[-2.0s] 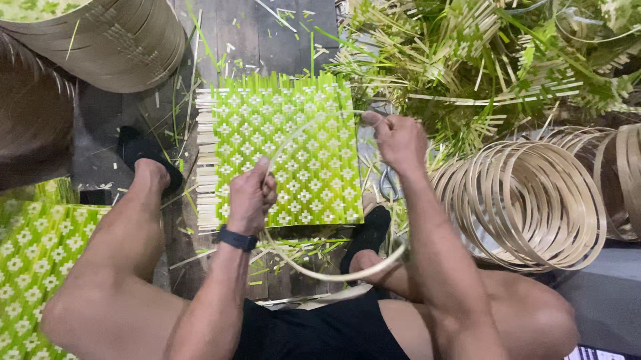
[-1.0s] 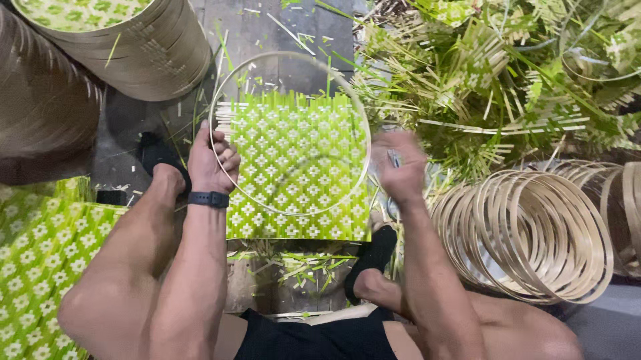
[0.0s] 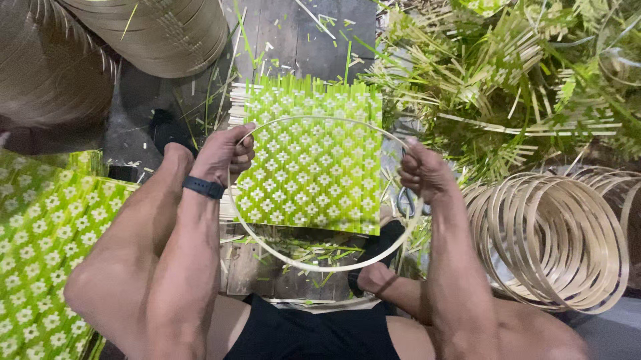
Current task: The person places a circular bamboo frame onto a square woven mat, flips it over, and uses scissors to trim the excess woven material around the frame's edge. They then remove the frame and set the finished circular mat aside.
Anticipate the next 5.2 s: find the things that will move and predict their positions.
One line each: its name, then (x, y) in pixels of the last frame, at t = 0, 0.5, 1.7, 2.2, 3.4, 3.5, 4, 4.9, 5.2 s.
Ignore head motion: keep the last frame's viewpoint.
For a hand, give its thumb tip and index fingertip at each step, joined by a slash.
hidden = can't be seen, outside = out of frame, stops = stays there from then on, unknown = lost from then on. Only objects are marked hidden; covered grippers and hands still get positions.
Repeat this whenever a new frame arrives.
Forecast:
thin bamboo hoop: (324, 193) (326, 110) (294, 96) (308, 134) (320, 198) (323, 196) (339, 228) (369, 227) (367, 211)
left hand: (250, 126)/(244, 143) (222, 135)/(244, 143) (208, 144)/(224, 160) (212, 145)/(225, 163) (265, 128)/(259, 148) (265, 132)/(257, 152) (269, 145)/(258, 161) (319, 148)/(312, 172) (316, 150)/(311, 174)
right hand: (409, 138)/(418, 163) (425, 129)/(405, 148) (389, 158)/(363, 171) (412, 149)/(398, 179) (395, 135)/(397, 164) (393, 134)/(392, 148) (370, 174)/(351, 155) (347, 146)/(375, 155) (353, 140)/(376, 147)

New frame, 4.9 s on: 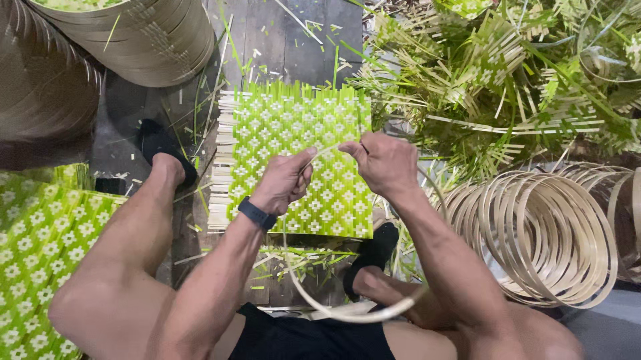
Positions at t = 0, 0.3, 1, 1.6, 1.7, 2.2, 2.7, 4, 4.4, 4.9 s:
thin bamboo hoop: (363, 230) (361, 214) (354, 210) (315, 134) (316, 135) (304, 134) (294, 159) (296, 167) stops
left hand: (310, 151)/(304, 176) (308, 153)/(304, 178) (298, 155)/(306, 178) (220, 140)/(235, 149) (221, 141)/(235, 153) (213, 144)/(226, 144) (236, 165)/(230, 165) (240, 173)/(234, 167) (245, 178)/(241, 174) (242, 176)/(236, 172)
right hand: (339, 149)/(367, 157) (345, 142)/(368, 149) (368, 129)/(388, 150) (408, 132)/(399, 119) (408, 132)/(401, 117) (386, 142)/(388, 132) (353, 163)/(357, 156) (353, 171)/(357, 168) (355, 173)/(357, 171) (350, 169)/(355, 167)

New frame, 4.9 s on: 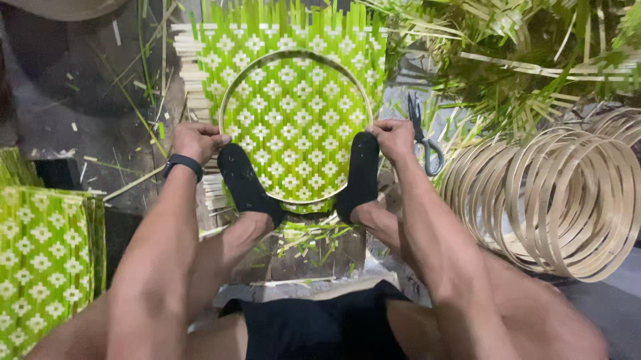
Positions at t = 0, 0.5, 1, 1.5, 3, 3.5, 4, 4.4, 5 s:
thin bamboo hoop: (296, 127) (297, 131) (300, 126) (310, 119) (308, 126) (308, 128) (303, 121) stops
green and white woven mat: (290, 112) (290, 112) (290, 112) (303, 111) (305, 117) (302, 119) (298, 117) (296, 123) (295, 122)
left hand: (227, 138)/(219, 132) (298, 55)/(295, 52) (302, 54)/(304, 47) (317, 47)/(309, 51) (318, 48)/(299, 56) (309, 46)/(297, 52) (239, 77)/(233, 81) (238, 74)/(236, 93) (224, 98)/(231, 112)
right hand: (366, 128)/(373, 123) (295, 199)/(282, 160) (285, 202)/(279, 168) (329, 55)/(326, 44) (351, 59)/(355, 71) (314, 32)/(320, 33) (254, 52)/(284, 54) (252, 51)/(281, 55) (229, 74)/(264, 73)

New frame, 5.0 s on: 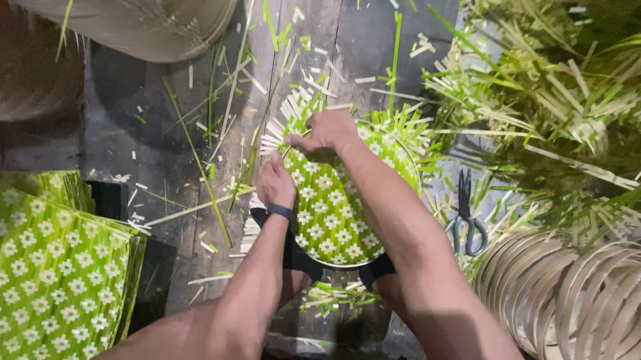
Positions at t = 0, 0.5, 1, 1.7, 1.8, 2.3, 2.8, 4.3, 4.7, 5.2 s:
thin bamboo hoop: (349, 194) (354, 193) (339, 172) (347, 202) (354, 186) (362, 198) (361, 220) (354, 213) stops
green and white woven mat: (340, 190) (349, 189) (339, 171) (347, 198) (354, 181) (354, 197) (356, 217) (348, 206) stops
round wooden mould disc: hidden hidden hidden hidden hidden (362, 196) (360, 218) (354, 211) stops
dark metal scissors: (465, 215) (465, 215) (465, 215) (465, 215) (465, 215) (465, 215) (465, 215) (464, 227) (494, 254) (461, 244)
left hand: (275, 155)/(277, 165) (280, 151)/(282, 161) (252, 146)/(251, 155) (272, 166)/(276, 163) (259, 166)/(260, 155) (266, 170)/(269, 171) (348, 224)/(325, 194) (394, 237)/(382, 194) (392, 234)/(386, 199) (389, 237)/(387, 199)
right hand: (287, 142)/(320, 139) (318, 131)/(331, 118) (537, 268)/(543, 259) (420, 199)/(423, 203) (451, 201)/(442, 203) (457, 213)/(433, 201) (387, 217)/(394, 173) (452, 257)/(465, 252) (460, 264)/(453, 273) (454, 254)/(463, 249)

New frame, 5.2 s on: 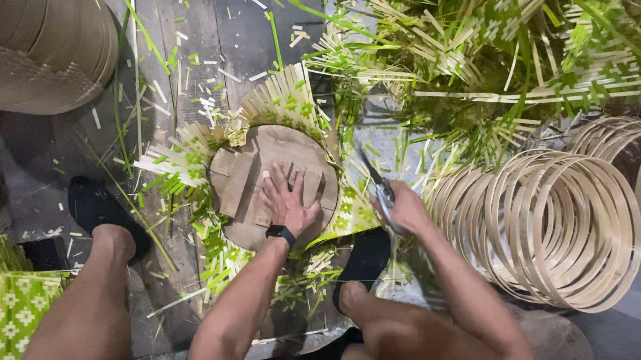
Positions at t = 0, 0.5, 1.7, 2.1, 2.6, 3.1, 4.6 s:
thin bamboo hoop: (274, 190) (283, 191) (289, 195) (288, 198) (291, 198) (298, 206) (291, 204)
green and white woven mat: (270, 187) (278, 187) (289, 193) (283, 196) (286, 194) (293, 199) (282, 199)
round wooden mould disc: (273, 189) (282, 189) (288, 194) (286, 196) (289, 197) (295, 204) (289, 203)
dark metal scissors: (382, 189) (367, 185) (349, 167) (357, 173) (363, 172) (363, 168) (370, 175)
left hand: (317, 203)/(302, 169) (316, 218)/(313, 179) (304, 239)/(320, 204) (321, 241)/(308, 212) (316, 245)/(305, 224) (307, 253)/(303, 233) (337, 206)/(293, 166)
right hand: (372, 197)/(383, 192) (365, 191)/(378, 192) (364, 168)/(371, 169) (360, 177)/(370, 168) (370, 180)/(377, 181) (366, 180)/(384, 166) (379, 174)/(384, 169)

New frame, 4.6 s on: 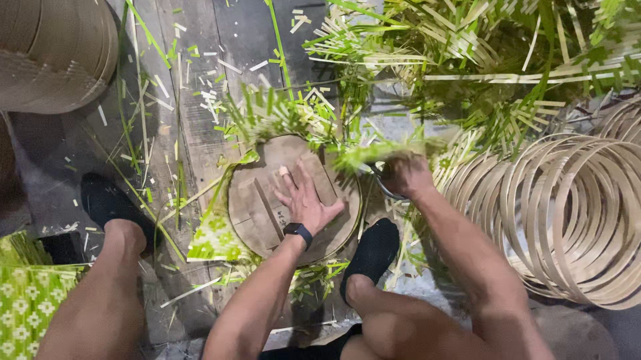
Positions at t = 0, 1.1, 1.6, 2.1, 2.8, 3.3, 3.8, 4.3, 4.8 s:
thin bamboo hoop: (295, 200) (290, 205) (290, 204) (288, 204) (286, 205) (285, 203) (284, 202) (285, 205) (285, 208)
dark metal scissors: (376, 170) (359, 161) (349, 163) (348, 159) (341, 159) (348, 169) (338, 157) (332, 157) (331, 156)
left hand: (343, 202)/(297, 162) (331, 239)/(318, 177) (321, 246)/(326, 187) (316, 246)/(329, 198) (300, 250)/(326, 218) (292, 160)/(242, 180) (299, 158)/(239, 182) (312, 170)/(249, 173) (323, 179)/(261, 166)
right hand: (386, 167)/(391, 162) (370, 168)/(379, 155) (366, 173)/(378, 158) (371, 173)/(383, 174) (361, 165)/(374, 168) (363, 185)/(373, 183) (360, 164)/(370, 158) (355, 169)/(366, 160) (361, 157)/(364, 155)

